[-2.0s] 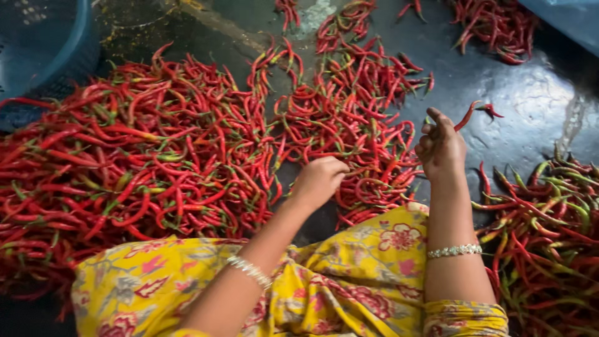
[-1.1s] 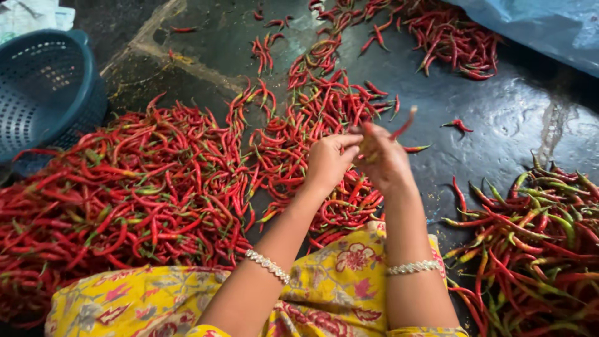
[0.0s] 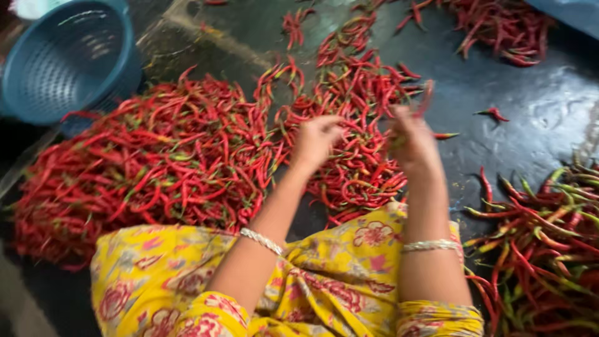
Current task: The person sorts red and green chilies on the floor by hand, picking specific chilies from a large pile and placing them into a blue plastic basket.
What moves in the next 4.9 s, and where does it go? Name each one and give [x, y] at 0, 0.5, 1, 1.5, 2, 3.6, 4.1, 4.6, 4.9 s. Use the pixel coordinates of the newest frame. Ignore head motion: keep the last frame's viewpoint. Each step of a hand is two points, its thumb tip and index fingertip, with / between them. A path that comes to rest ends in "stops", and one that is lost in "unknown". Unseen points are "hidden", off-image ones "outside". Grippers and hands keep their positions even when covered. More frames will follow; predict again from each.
small bunch of long red chilies: [408, 122] [425, 133] [425, 136] [427, 130] [377, 136] hidden hidden hidden hidden
red chili with yellow-green end: hidden [286, 194] [286, 194] [288, 191] [275, 162] [281, 166] [276, 166] [267, 159] [268, 146]
left hand: [340, 131]/[340, 121] [341, 171]/[342, 166] [277, 162]/[274, 156] [285, 192]/[280, 180] [303, 164]/[311, 167] [253, 144]/[294, 140] [259, 150]/[287, 141] [277, 159]/[278, 144] [271, 157]/[276, 156]
right hand: [401, 108]/[399, 117] [420, 109]/[418, 104] [427, 107]/[426, 98] [430, 103]/[429, 97] [356, 140]/[339, 136] unknown

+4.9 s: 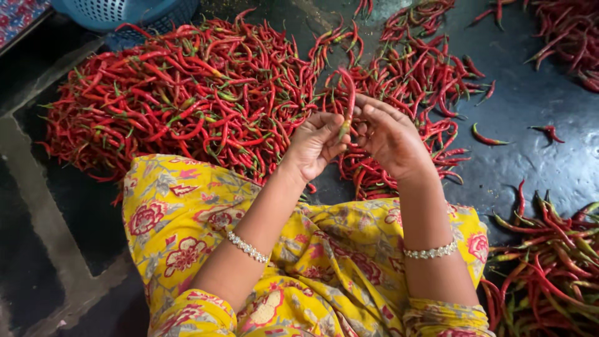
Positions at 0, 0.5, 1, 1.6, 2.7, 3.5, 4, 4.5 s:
red chili with yellow-green end: [350, 101] [298, 100] hidden hidden hidden hidden hidden hidden
loose spread of red chilies: [398, 108] [398, 108] [398, 108] [382, 109] [387, 122] stops
handful of red and green chilies: hidden hidden hidden hidden [444, 105] [411, 123] [426, 109] [397, 135]
left hand: [335, 118]/[339, 118] [299, 113]/[303, 114] [324, 132]/[313, 121] [326, 133]/[317, 118] [329, 133]/[320, 122] stops
right hand: [374, 106]/[358, 95] [419, 126]/[420, 115] [400, 163]/[422, 118] [390, 124]/[398, 108] [426, 107]/[429, 100] [390, 128]/[408, 129] [431, 108]/[426, 105] [395, 137]/[391, 138]

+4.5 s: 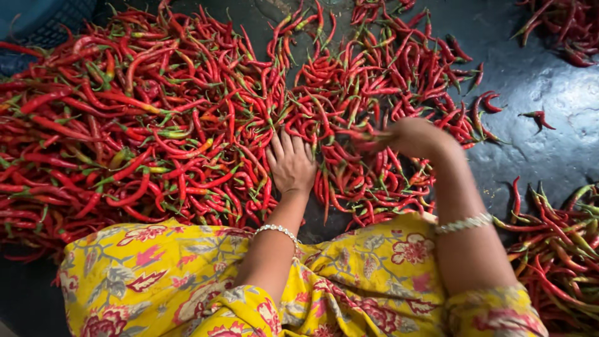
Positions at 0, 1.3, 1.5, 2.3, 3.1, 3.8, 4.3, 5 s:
loose spread of red chilies: [370, 117] [370, 117] [370, 117] [370, 117] [374, 131] [356, 134] [363, 134] [328, 120]
handful of red and green chilies: [384, 139] [381, 111] [379, 115] [381, 51] [380, 86] [369, 93] [506, 135] [362, 94]
left hand: [307, 144]/[292, 130] [309, 143]/[294, 131] [310, 143]/[295, 132] [290, 96]/[272, 71] stops
right hand: [382, 143]/[376, 141] [373, 117]/[366, 107] [376, 127]/[371, 114] [371, 59]/[379, 63] [377, 88]/[371, 87] [367, 97]/[361, 84] [492, 142]/[500, 128] [355, 109]/[353, 74]

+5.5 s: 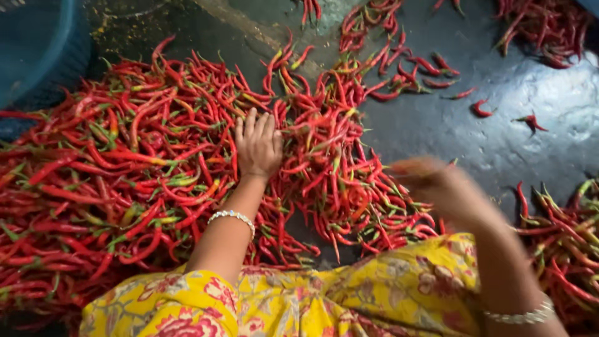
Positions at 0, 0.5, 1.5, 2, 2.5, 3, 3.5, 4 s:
loose spread of red chilies: [332, 164] [346, 186] [325, 182] [303, 195] hidden hidden hidden hidden
handful of red and green chilies: [412, 170] [469, 191] [474, 195] [459, 191] [451, 168] [459, 161] [445, 170] [407, 180]
left hand: [277, 132]/[270, 116] [331, 150]/[331, 141] [331, 212]/[343, 194] [276, 225]/[285, 209] [255, 232]/[260, 222] [350, 197]/[362, 185] [341, 196]/[344, 198] [270, 227]/[265, 221]
right hand: [413, 189]/[394, 161] [474, 174]/[485, 178] [476, 176]/[491, 178] [457, 173]/[471, 171] [463, 151]/[462, 155] [443, 146]/[460, 142] [438, 155]/[451, 150] [399, 167]/[400, 163]

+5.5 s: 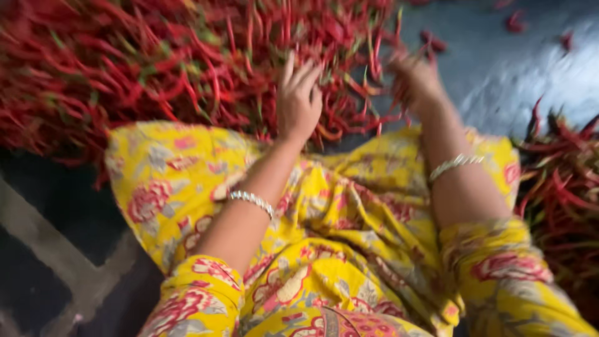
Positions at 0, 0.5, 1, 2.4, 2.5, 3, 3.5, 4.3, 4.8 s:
handful of red and green chilies: [406, 75] [403, 75] outside hidden hidden hidden hidden hidden hidden
small pile of dark red chilies: hidden hidden hidden outside outside outside outside [400, 72] [393, 79]
left hand: [314, 85]/[319, 66] [354, 109]/[360, 79] [365, 137]/[390, 132] outside outside outside outside [345, 52]/[354, 17] [294, 81]/[296, 65]
right hand: [395, 62]/[399, 63] [402, 43]/[402, 52] outside outside outside outside outside [466, 51]/[465, 44] [451, 98]/[462, 88]

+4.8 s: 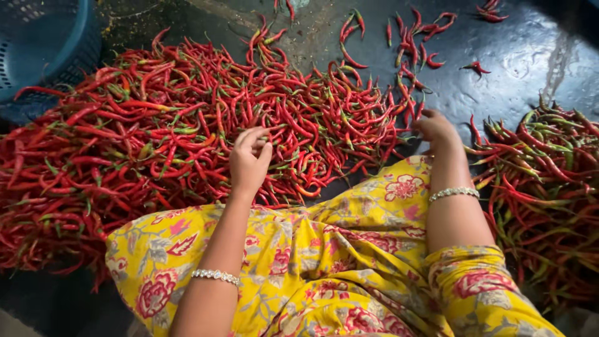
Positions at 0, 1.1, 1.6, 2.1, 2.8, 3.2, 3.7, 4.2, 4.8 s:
small pile of dark red chilies: [356, 117] [356, 117] [322, 111] hidden hidden hidden hidden hidden hidden
left hand: [268, 143]/[267, 129] [267, 145]/[267, 136] [242, 135]/[229, 132] [212, 116]/[191, 104] [283, 135]/[253, 112] [211, 124]/[206, 111] [179, 129]/[183, 110] [191, 125]/[175, 97] [221, 123]/[187, 105]
right hand: [412, 123]/[419, 112] [409, 121]/[417, 104] [341, 100]/[326, 108] [232, 103]/[239, 62] [409, 83]/[414, 70] [372, 59]/[376, 54] [293, 70]/[273, 76] [207, 75]/[202, 57] [327, 109]/[324, 102]

